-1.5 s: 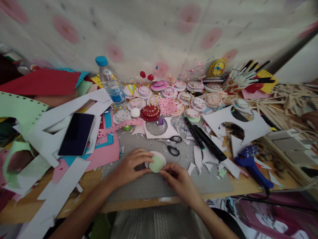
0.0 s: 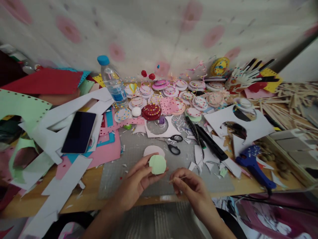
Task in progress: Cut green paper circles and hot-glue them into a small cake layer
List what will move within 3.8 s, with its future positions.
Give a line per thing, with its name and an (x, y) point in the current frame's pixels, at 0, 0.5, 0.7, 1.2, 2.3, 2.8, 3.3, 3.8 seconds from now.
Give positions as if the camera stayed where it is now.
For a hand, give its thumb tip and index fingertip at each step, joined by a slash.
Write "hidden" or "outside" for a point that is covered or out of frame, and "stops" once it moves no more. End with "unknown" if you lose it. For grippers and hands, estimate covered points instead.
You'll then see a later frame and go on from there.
light green paper circle: (158, 165) (158, 166) (157, 167) (158, 167) (163, 173) (166, 179) (192, 191) (182, 201)
left hand: (154, 165)/(158, 155) (154, 161)/(159, 156) (154, 160)/(160, 156) (155, 161)/(161, 156) (163, 166)/(171, 169) (169, 173)/(176, 179) (216, 201)/(218, 200) (192, 165)/(191, 146)
right hand: (174, 177)/(172, 184) (171, 179)/(170, 185) (171, 180)/(169, 185) (171, 180)/(170, 185) (175, 175)/(177, 183) (176, 183)/(180, 189) (219, 219)/(210, 206) (206, 230)/(201, 216)

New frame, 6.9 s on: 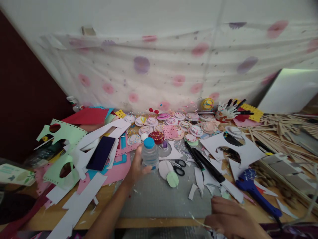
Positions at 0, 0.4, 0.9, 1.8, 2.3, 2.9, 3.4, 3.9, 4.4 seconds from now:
clear water bottle with blue cap: (150, 154) (150, 154) (150, 154) (150, 154) (150, 155) (160, 167) (180, 169) (159, 202) (155, 202)
left hand: (149, 165)/(145, 145) (126, 159)/(138, 148) (139, 150)/(140, 147) (138, 159)/(141, 163) (140, 156)/(151, 149) (153, 171)/(161, 156) (173, 182)/(170, 165) (166, 173)/(161, 173) (152, 202)/(161, 182)

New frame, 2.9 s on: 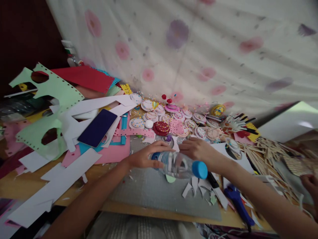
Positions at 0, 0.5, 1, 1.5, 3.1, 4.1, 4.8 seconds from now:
clear water bottle with blue cap: (176, 165) (188, 169) (157, 196) (155, 196) (163, 185) (160, 200) (168, 215)
left hand: (167, 168)/(177, 153) (179, 180)/(177, 162) (170, 168)/(162, 166) (151, 195)/(163, 176) (158, 160)/(172, 171) (158, 178)/(176, 211) unknown
right hand: (180, 155)/(185, 160) (182, 155)/(186, 159) (172, 153)/(173, 157) (181, 160)/(184, 164) (183, 176)/(181, 179) (196, 202)/(193, 204) (189, 197)/(186, 193)

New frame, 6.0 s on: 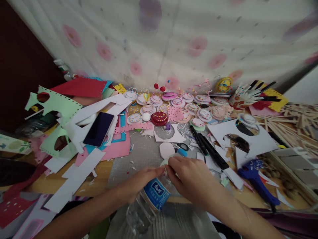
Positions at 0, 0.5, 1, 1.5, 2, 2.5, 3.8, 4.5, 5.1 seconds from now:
clear water bottle with blue cap: (154, 193) (151, 183) (150, 185) (151, 188) (159, 200) (146, 188) (161, 153) (157, 155) (154, 156)
left hand: (166, 168)/(168, 179) (155, 160)/(157, 168) (150, 162)/(160, 169) (143, 163)/(168, 184) (160, 191)/(168, 193) (160, 169)/(157, 177) (156, 165)/(157, 144) (144, 169)/(160, 139) (140, 161)/(160, 150)
right hand: (170, 166)/(173, 173) (165, 165)/(177, 179) (166, 170)/(187, 180) (172, 187)/(191, 185) (180, 174)/(187, 173) (166, 159)/(164, 161) (163, 163)/(165, 137) (158, 169)/(158, 144) (157, 168)/(143, 149)

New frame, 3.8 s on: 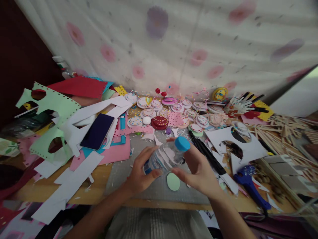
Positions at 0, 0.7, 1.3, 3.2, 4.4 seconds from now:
clear water bottle with blue cap: (164, 158) (161, 160) (160, 162) (155, 161) (158, 164)
left hand: (162, 170)/(162, 149) (151, 175)/(165, 144) (146, 166)/(165, 155) (151, 147)/(156, 144) (147, 174)/(144, 143)
right hand: (170, 169)/(171, 142) (167, 175)/(166, 149) (165, 174)/(151, 155) (160, 169)/(146, 162) (176, 162)/(170, 157)

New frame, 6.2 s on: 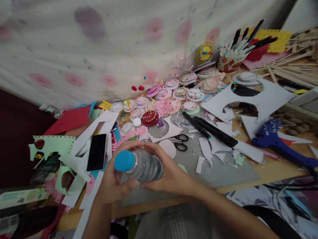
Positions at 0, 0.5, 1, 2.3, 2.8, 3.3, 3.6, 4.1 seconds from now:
left hand: (139, 180)/(139, 147) (140, 178)/(140, 149) (139, 174)/(139, 151) (146, 178)/(143, 152) (146, 178)/(144, 152) (145, 184)/(142, 149) (144, 184)/(134, 147) (144, 186)/(133, 151)
right hand: (141, 190)/(142, 146) (138, 188)/(143, 142) (143, 183)/(147, 146) (151, 184)/(146, 152) (149, 183)/(143, 156) (133, 191)/(126, 155) (140, 183)/(133, 156) (149, 180)/(138, 155)

